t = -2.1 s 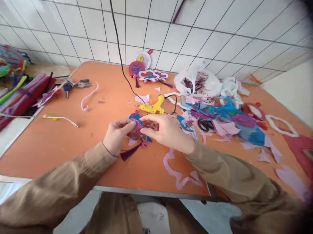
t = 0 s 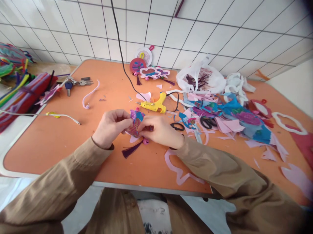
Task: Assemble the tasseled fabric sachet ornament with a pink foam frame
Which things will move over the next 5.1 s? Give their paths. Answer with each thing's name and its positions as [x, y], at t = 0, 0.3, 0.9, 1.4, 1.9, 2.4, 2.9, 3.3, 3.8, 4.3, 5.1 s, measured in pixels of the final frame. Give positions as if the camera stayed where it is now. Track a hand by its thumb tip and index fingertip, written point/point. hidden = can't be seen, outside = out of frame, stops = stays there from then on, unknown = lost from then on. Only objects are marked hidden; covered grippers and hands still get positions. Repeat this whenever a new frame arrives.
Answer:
small purple fabric piece: [134, 116] [135, 121] [134, 136] [135, 136] [135, 137] [134, 137] [135, 137] [131, 139] [134, 138] stops
left hand: [134, 123]/[131, 124] [135, 125]/[131, 127] [130, 139]/[125, 145] [128, 140]/[124, 145] [132, 138]/[124, 142] [132, 137]/[124, 141] [132, 136]/[124, 141] [129, 136]/[127, 145] [117, 140]/[135, 139] [121, 141]/[136, 138] [119, 142]/[137, 140]

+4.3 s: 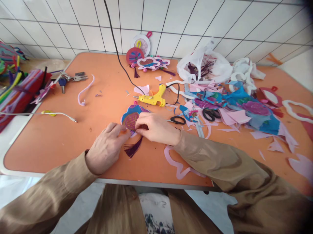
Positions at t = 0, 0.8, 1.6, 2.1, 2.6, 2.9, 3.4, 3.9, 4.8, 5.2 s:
left hand: [118, 137]/[134, 133] [117, 138]/[135, 136] [117, 138]/[134, 135] [120, 137]/[135, 134] [118, 138]/[138, 135] [122, 138]/[140, 135] [121, 138]/[135, 135] [124, 137]/[134, 133] [118, 138]/[135, 134] [120, 138]/[137, 134]

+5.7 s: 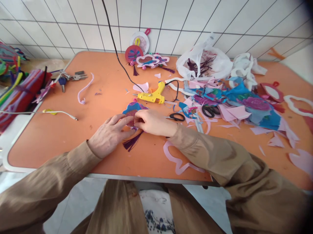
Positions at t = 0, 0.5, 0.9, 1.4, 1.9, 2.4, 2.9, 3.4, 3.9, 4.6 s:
small purple fabric piece: [134, 129] [131, 131] [133, 129] [133, 121] [145, 111] [139, 110] [136, 106] [144, 111] [143, 113] [141, 113]
black-handled scissors: [172, 118] [172, 118] [172, 118] [172, 118] [172, 118] [167, 119] [175, 111] [163, 124] [160, 126] [161, 128]
left hand: [124, 130]/[137, 131] [129, 132]/[128, 129] [125, 128]/[126, 134] [127, 123]/[131, 126] [147, 115]/[142, 122] [146, 112]/[142, 117] [144, 107]/[143, 111] [152, 113]/[150, 117] stops
right hand: [136, 123]/[136, 125] [136, 123]/[136, 125] [136, 124]/[136, 125] [129, 118]/[138, 126] [148, 108]/[153, 114] [174, 126]/[166, 118] [184, 120]/[169, 103] [171, 143]/[160, 131] [167, 144]/[158, 134] [166, 144]/[158, 134]

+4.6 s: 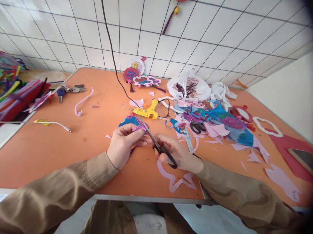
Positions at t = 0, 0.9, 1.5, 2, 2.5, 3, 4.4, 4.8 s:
small purple fabric piece: [138, 129] [124, 115] [125, 119] [122, 119] [126, 125] [128, 126] [136, 131] [135, 133]
black-handled scissors: [156, 143] [176, 143] [182, 142] [190, 141] [186, 136] [188, 136] [188, 143] [188, 143]
left hand: [151, 129]/[144, 134] [131, 116]/[130, 119] [133, 120]/[130, 124] [128, 119]/[126, 123] [135, 126]/[131, 134] [136, 129]/[134, 133] [142, 136]/[139, 142] [125, 118]/[125, 130]
right hand: [161, 159]/[152, 149] [172, 154]/[174, 143] [191, 146]/[187, 140] [198, 146]/[202, 144] [195, 143]/[197, 139] [200, 140]/[199, 141] [137, 130]/[141, 133] [138, 128]/[143, 133]

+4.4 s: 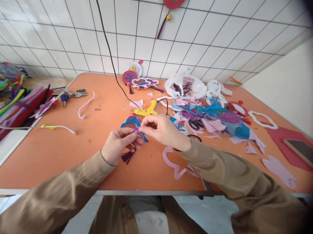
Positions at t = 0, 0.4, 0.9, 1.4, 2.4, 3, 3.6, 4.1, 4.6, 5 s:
small purple fabric piece: [137, 130] [137, 132] [131, 137] [130, 142] stops
left hand: [144, 134]/[141, 140] [127, 118]/[128, 130] [131, 136]/[127, 141] [129, 140]/[125, 147] [126, 139]/[123, 144] [131, 138]/[126, 143] [120, 144]/[126, 142] [117, 146]/[131, 141] [121, 148]/[130, 142] [118, 148]/[130, 143]
right hand: [139, 128]/[142, 131] [139, 127]/[144, 132] [135, 136]/[136, 138] [132, 139]/[135, 139] [131, 135]/[130, 137] [133, 135]/[132, 137] stops

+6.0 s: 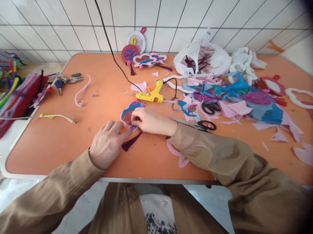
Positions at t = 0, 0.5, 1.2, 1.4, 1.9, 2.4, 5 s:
yellow hot glue gun: [152, 95] [152, 95] [152, 95] [152, 95] [152, 95] [152, 95] [177, 76]
left hand: [117, 134]/[134, 129] [117, 133]/[134, 130] [109, 131]/[126, 127] [112, 134]/[131, 130] [113, 128]/[127, 128] [125, 131]/[132, 129] [128, 119]/[128, 122]
right hand: [133, 120]/[134, 124] [134, 120]/[134, 124] [136, 124]/[134, 129] [136, 124]/[133, 129] [135, 124]/[134, 130] [138, 127]/[137, 133] [168, 91]/[165, 91]

